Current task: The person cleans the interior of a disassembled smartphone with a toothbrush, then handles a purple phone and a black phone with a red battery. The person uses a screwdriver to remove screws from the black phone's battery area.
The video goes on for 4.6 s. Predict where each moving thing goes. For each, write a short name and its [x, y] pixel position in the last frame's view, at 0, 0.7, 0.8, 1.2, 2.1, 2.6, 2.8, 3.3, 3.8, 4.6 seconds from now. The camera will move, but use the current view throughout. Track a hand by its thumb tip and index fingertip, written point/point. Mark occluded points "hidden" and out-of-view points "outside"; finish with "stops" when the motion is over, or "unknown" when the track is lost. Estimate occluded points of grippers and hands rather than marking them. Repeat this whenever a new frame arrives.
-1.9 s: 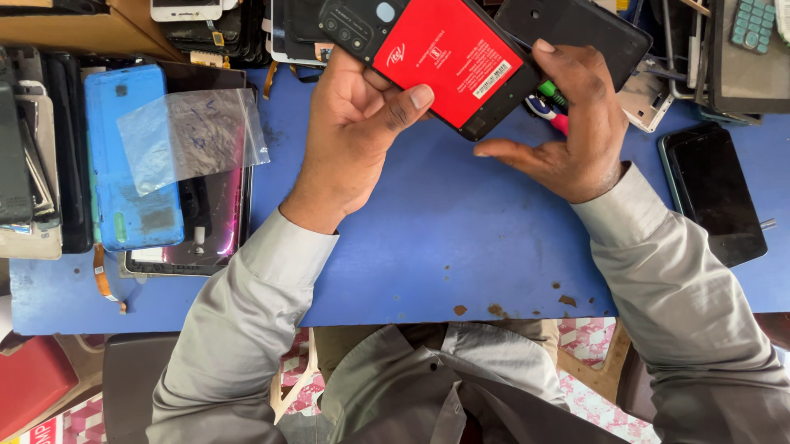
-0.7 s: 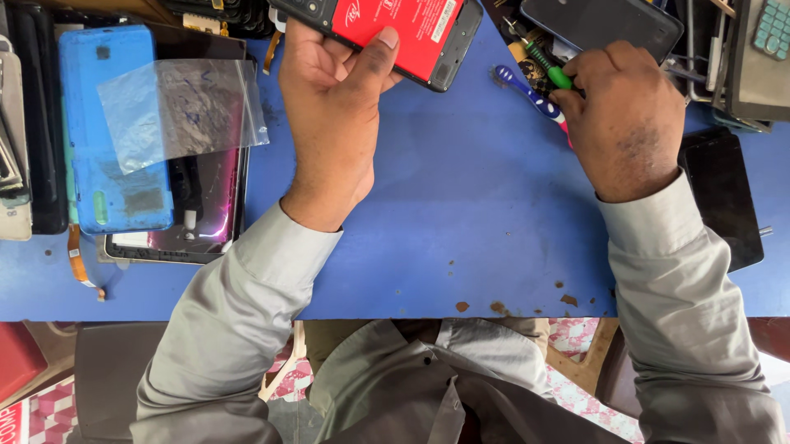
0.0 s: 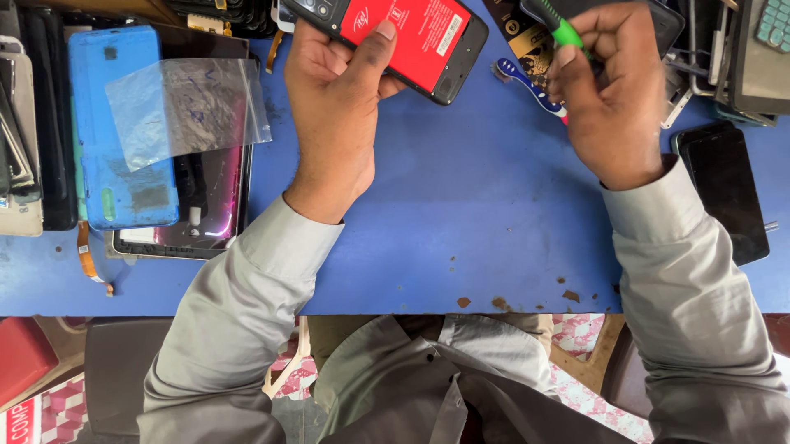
black phone with red battery: [389, 31] [415, 59] [423, 57] [448, 54] [458, 55] [458, 50] [482, 30] [489, 32] [488, 39] [489, 45]
green and black screwdriver: [565, 35] [612, 66] [608, 69] [592, 95] [561, 125] [556, 128] [563, 119] [565, 119] [574, 117] [573, 117]
small oval speaker magnet: hidden hidden hidden [675, 58] [631, 105] [625, 104] [634, 96] [631, 99] [640, 97] [634, 99]
left hand: [383, 26]/[368, 9] [374, 32]/[379, 32] [379, 28]/[384, 33] [416, 46]/[418, 27] [437, 57]/[437, 16] [442, 60]/[438, 10] [457, 78]/[456, 23] [454, 74]/[459, 25] [454, 75]/[464, 26] [457, 77]/[463, 32]
right hand: [568, 47]/[580, 26] [578, 69]/[580, 86] [568, 67]/[559, 77] [545, 80]/[533, 70] [509, 121]/[504, 111] [500, 120]/[493, 114] [514, 101]/[498, 88] [525, 94]/[504, 93] [552, 81]/[516, 117] [539, 86]/[518, 114]

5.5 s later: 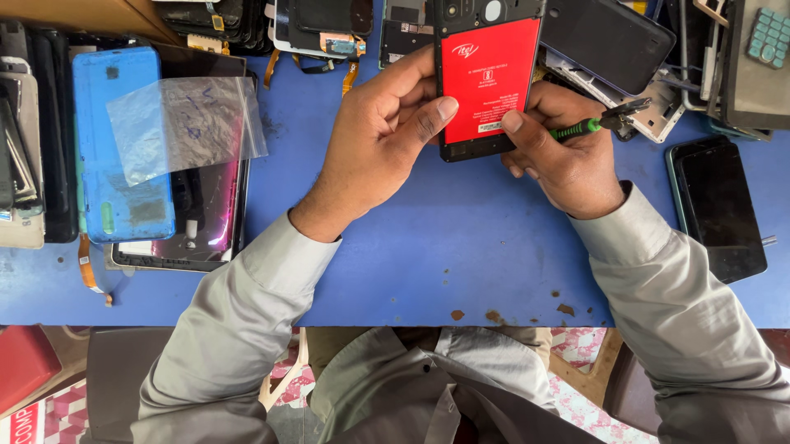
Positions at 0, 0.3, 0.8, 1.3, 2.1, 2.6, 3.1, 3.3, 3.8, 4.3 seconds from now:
black phone with red battery: [486, 67] [489, 67] [488, 64] [489, 65] [487, 67] [489, 68] [489, 69] [490, 69] [489, 70] [455, 103]
left hand: [454, 103]/[458, 48] [456, 107]/[462, 44] [455, 107]/[464, 46] [456, 108]/[464, 47] [456, 107]/[464, 48] [456, 107]/[464, 52] [457, 107]/[466, 53] [456, 110]/[466, 53] [457, 110]/[466, 51] [434, 79]/[417, 22]

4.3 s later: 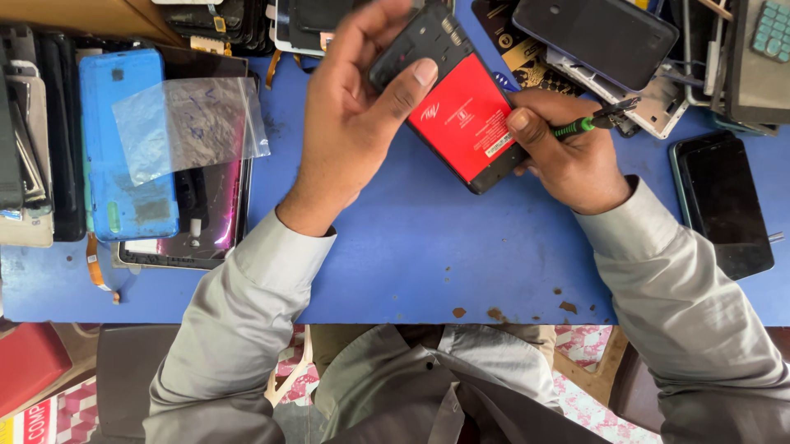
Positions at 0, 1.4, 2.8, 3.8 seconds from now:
black phone with red battery: [454, 101] [442, 160] [431, 168] [438, 164]
green and black screwdriver: [555, 132] [550, 125] [576, 121] [582, 119]
small oval speaker magnet: [607, 117] [558, 105] [586, 114] [578, 126]
left hand: [432, 77]/[416, 21] [436, 201]/[463, 119] [429, 220]/[450, 139] [438, 208]/[470, 125]
right hand: [513, 116]/[499, 127] [498, 110]/[491, 121] [543, 72]/[533, 89] [550, 66]/[554, 85]

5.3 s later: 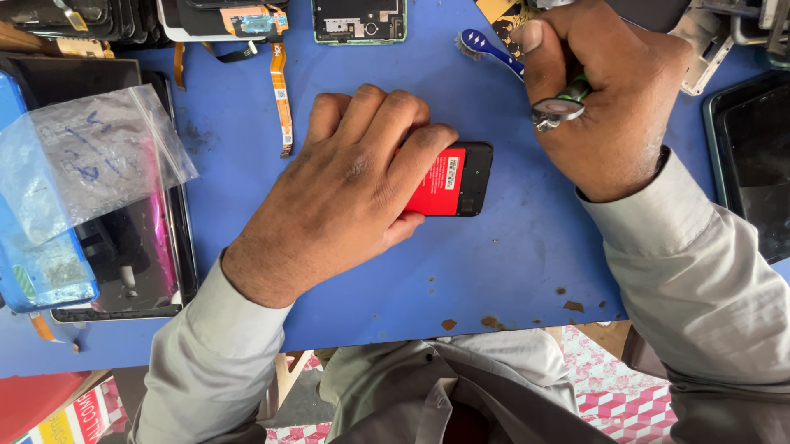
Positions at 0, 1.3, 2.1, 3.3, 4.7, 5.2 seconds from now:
green and black screwdriver: [575, 90] [525, 80] [515, 88] [527, 84] [526, 91] [504, 91]
small oval speaker magnet: [557, 110] [446, 83] [425, 82] [438, 79] [434, 90] [423, 104]
left hand: [408, 211]/[443, 134] [417, 130]/[397, 100] [382, 100]/[367, 98] [396, 100]/[370, 99] [389, 102]/[370, 90] [416, 124]/[390, 96]
right hand: [535, 29]/[546, 56] [490, 96]/[502, 34] [479, 102]/[488, 72] [520, 106]/[513, 78] [511, 109]/[504, 80] [504, 112]/[501, 91]

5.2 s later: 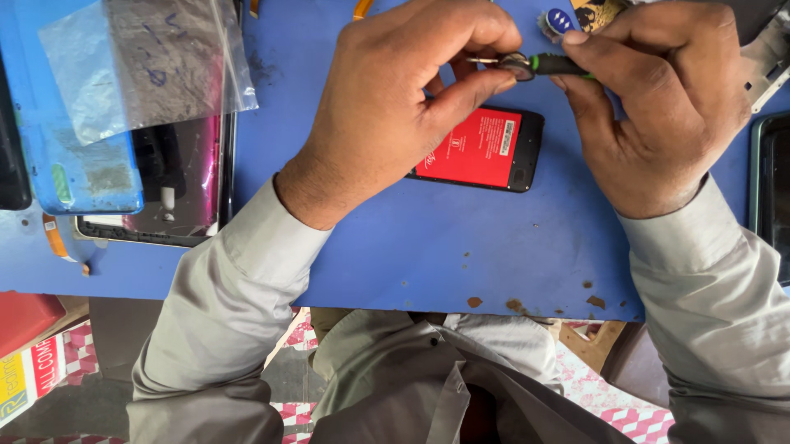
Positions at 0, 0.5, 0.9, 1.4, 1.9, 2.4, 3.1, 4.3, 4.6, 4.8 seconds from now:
green and black screwdriver: [589, 70] [587, 63] [580, 60] [582, 56] [586, 56] [570, 66] [674, 21] [644, 28] stops
small oval speaker magnet: [515, 67] [506, 51] [500, 38] [500, 39] [505, 34] [497, 51] outside [470, 9] [475, 4] [476, 2]
left hand: [513, 81]/[503, 43] [504, 67]/[497, 23] [492, 52]/[491, 11] [494, 53]/[487, 17] [488, 53]/[487, 14] [491, 65]/[490, 36] [434, 15]/outside [432, 19]/outside [450, 40]/[463, 24] [454, 45]/[464, 18]
right hand: [579, 94]/[593, 67] [581, 95]/[597, 63] [579, 94]/[591, 60] [578, 89]/[589, 59] [579, 89]/[588, 55] [573, 90]/[578, 59] [656, 40]/[656, 29] [630, 48]/[633, 34] stops

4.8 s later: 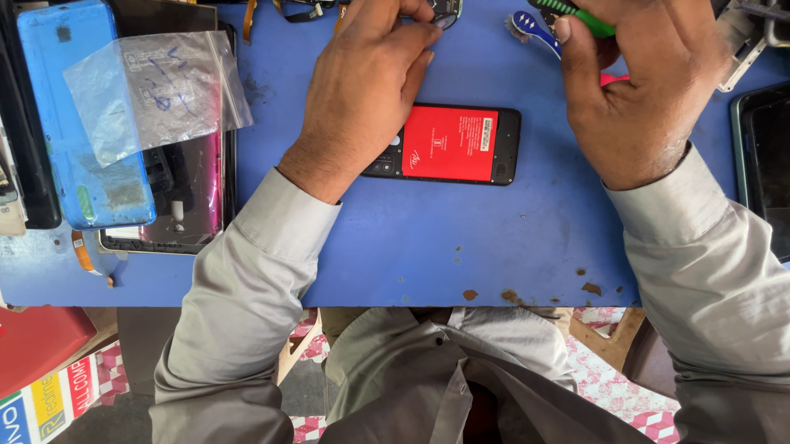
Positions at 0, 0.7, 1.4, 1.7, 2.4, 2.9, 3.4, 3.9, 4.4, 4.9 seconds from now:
green and black screwdriver: [597, 23] [591, 27] [580, 38] [626, 12] [582, 43] [566, 58] [550, 68] [551, 70] [548, 74] [545, 65]
left hand: [429, 53]/[434, 28] [428, 35]/outside [438, 31]/[431, 20] [461, 78]/[454, 71] [455, 182]/[482, 108] [459, 180]/[476, 113] [462, 184]/[478, 105] [460, 183]/[476, 107] stops
right hand: [587, 46]/[588, 28] [578, 47]/[576, 18] [564, 55]/[620, 3] [610, 8]/outside [562, 63]/[650, 7] [540, 74]/[588, 27] [529, 96]/[570, 40] [531, 104]/[577, 36] [514, 101]/[570, 35] [533, 77]/[552, 41]

